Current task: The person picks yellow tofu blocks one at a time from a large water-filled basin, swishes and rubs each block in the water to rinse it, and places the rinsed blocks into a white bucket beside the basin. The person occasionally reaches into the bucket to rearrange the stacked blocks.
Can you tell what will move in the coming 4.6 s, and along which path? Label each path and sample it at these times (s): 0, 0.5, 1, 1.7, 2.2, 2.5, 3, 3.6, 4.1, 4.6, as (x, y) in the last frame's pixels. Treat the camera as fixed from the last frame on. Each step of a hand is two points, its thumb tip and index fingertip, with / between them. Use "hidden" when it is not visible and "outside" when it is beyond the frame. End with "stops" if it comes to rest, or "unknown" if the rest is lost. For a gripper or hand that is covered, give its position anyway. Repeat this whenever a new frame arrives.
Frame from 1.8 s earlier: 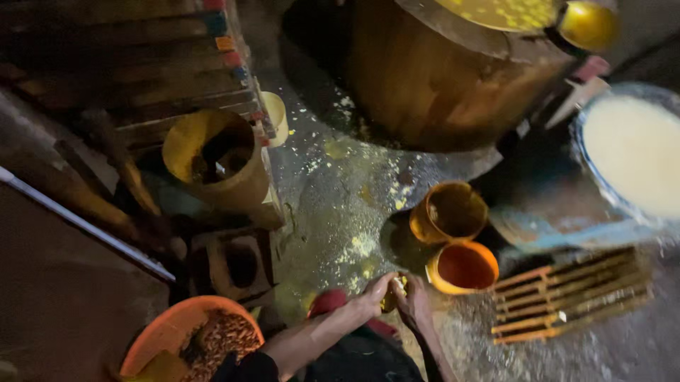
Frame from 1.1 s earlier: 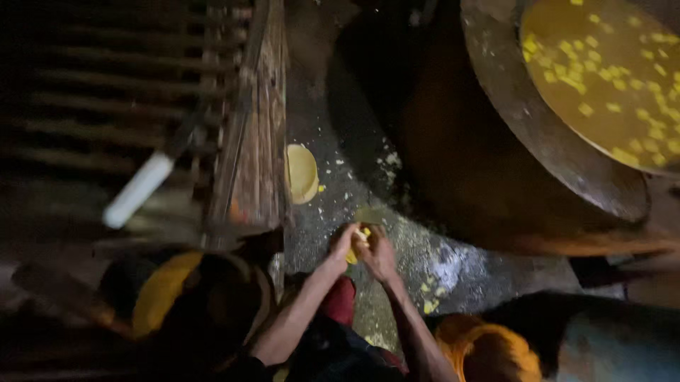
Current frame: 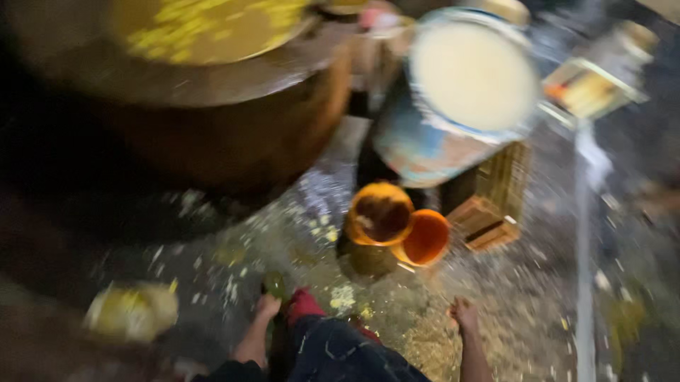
left hand: (290, 291)/(280, 295) (434, 295)/(422, 295) (515, 374)/(504, 366) outside outside outside outside outside unknown
right hand: (452, 288)/(447, 295) outside outside outside outside outside outside outside outside unknown

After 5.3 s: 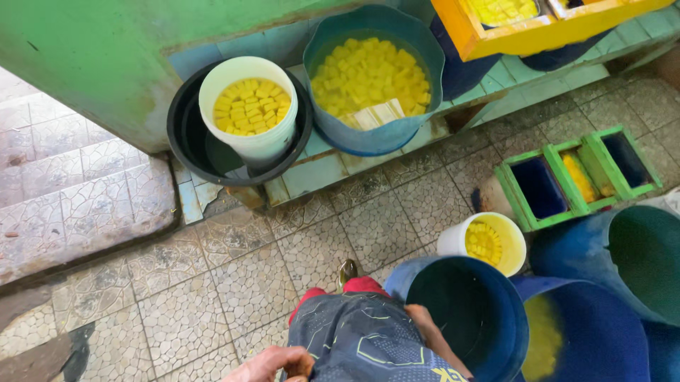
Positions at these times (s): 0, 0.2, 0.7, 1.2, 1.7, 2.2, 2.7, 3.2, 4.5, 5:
stack of yellow tofu blocks: hidden hidden hidden hidden (367, 109) (353, 106) (351, 96) (360, 91) (355, 95) (336, 74)
left hand: (302, 376)/(301, 371) (297, 322)/(292, 330) (348, 110)/(346, 110) (353, 118)/(339, 114) (342, 100)/(341, 106) (335, 99)/(343, 95) (334, 88)/(337, 82) (362, 81)/(354, 84) (339, 96)/(349, 85) (311, 88)/(328, 69)
right hand: (395, 303)/(395, 311) (406, 193)/(402, 193) (376, 96)/(381, 94) (360, 124)/(364, 108) (362, 109)/(359, 102) (345, 97)/(345, 89) (359, 73)/(358, 70) (351, 78)/(355, 65) (370, 74)/(368, 77) (345, 82)/(343, 52)

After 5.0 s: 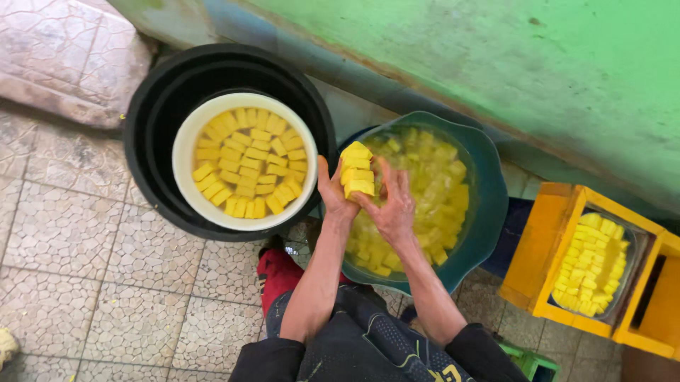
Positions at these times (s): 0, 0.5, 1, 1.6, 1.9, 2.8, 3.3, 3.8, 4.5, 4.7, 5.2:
stack of yellow tofu blocks: (357, 171) (225, 171) (216, 140) hidden hidden hidden hidden hidden hidden hidden hidden
left hand: (318, 157)/(357, 147) (172, 183)/(172, 156) (195, 227)/(198, 210) (378, 200)/(371, 182) (379, 187)/(377, 169) (372, 178)/(387, 182) (381, 189)/(377, 174) (359, 170)/(369, 168) (361, 167)/(372, 165) (368, 166)/(384, 166) (356, 180)/(374, 176)
right hand: (354, 198)/(383, 158) (209, 169)/(211, 143) (206, 151)/(217, 113) (400, 189)/(414, 180) (398, 176)/(406, 165) (389, 170)/(401, 153) (383, 171)/(391, 167) (381, 175)/(392, 161) (374, 188)/(382, 170) (412, 156)/(428, 142) (413, 152)/(421, 143)

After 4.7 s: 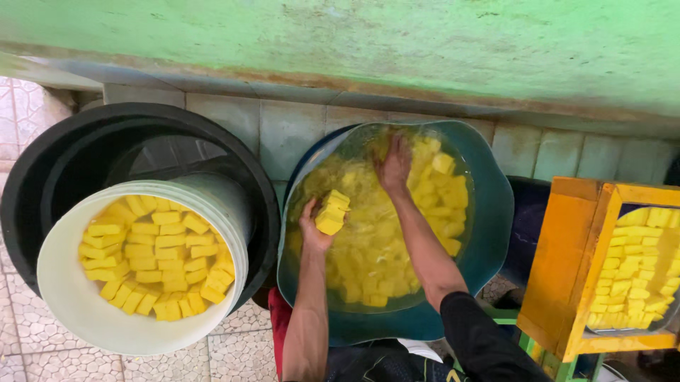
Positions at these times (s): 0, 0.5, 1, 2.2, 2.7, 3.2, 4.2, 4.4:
stack of yellow tofu blocks: (333, 212) (331, 221) (328, 214) (152, 196) (149, 212) stops
left hand: (313, 185)/(334, 177) (305, 203)/(327, 191) (278, 199)/(321, 176) (119, 203)/(122, 185) (161, 247)/(143, 229) (348, 203)/(345, 181) (340, 190)/(355, 184) (333, 185)/(346, 182)
right hand: (372, 148)/(388, 125) (372, 142)/(380, 127) (324, 246)/(360, 198) (176, 198)/(184, 174) (230, 254)/(220, 237) (352, 213)/(352, 199) (369, 170)/(368, 160) (371, 174)/(377, 154)

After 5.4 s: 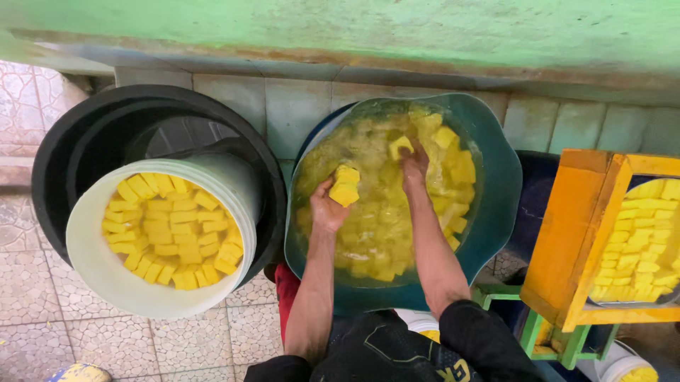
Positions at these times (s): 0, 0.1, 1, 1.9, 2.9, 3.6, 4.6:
stack of yellow tofu blocks: (344, 186) (340, 185) (199, 227) (229, 213) (229, 213) (229, 213) hidden
stack of yellow tofu blocks: hidden hidden hidden hidden (345, 164) (270, 225) (205, 190)
left hand: (330, 166)/(344, 155) (319, 162)/(333, 152) (97, 326)/(102, 308) (298, 245)/(294, 234) (335, 149)/(339, 142) (257, 211)/(260, 192) (282, 209)/(270, 199)
right hand: (397, 142)/(406, 122) (392, 159)/(399, 144) (188, 225)/(202, 210) (337, 189)/(345, 179) (370, 176)/(374, 162) (274, 234)/(270, 213) (324, 179)/(345, 154)

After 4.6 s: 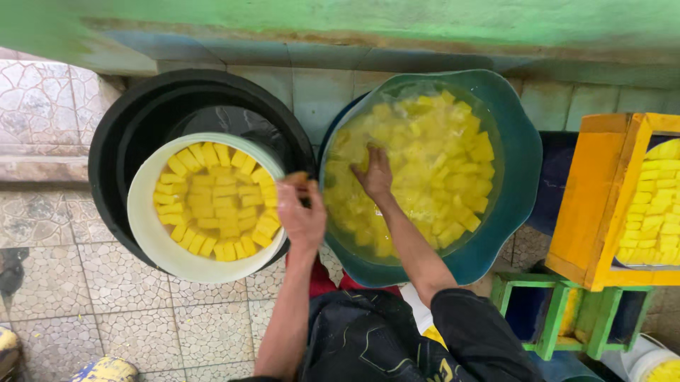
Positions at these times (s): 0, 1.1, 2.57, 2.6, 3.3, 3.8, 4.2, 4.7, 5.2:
stack of yellow tofu blocks: hidden (391, 182) (396, 180) (396, 179) (382, 181) (363, 194) (306, 251) (192, 287) (208, 232)
yellow tofu block: hidden hidden (479, 136) (480, 137) (451, 118) (410, 131) (290, 164) (224, 236) hidden
left hand: (314, 181)/(302, 172) (394, 156)/(402, 163) (396, 158)/(402, 156) (398, 159)/(403, 156) (385, 158)/(388, 157) (365, 173)/(371, 168) (295, 247)/(311, 222) (172, 294)/(181, 264) (176, 225)/(198, 198)
right hand: (347, 162)/(367, 138) (442, 160)/(452, 143) (480, 136)/(493, 138) (480, 135)/(494, 137) (449, 106)/(461, 100) (400, 114)/(399, 105) (277, 157)/(271, 148) (210, 222)/(194, 201) (203, 258)/(179, 215)

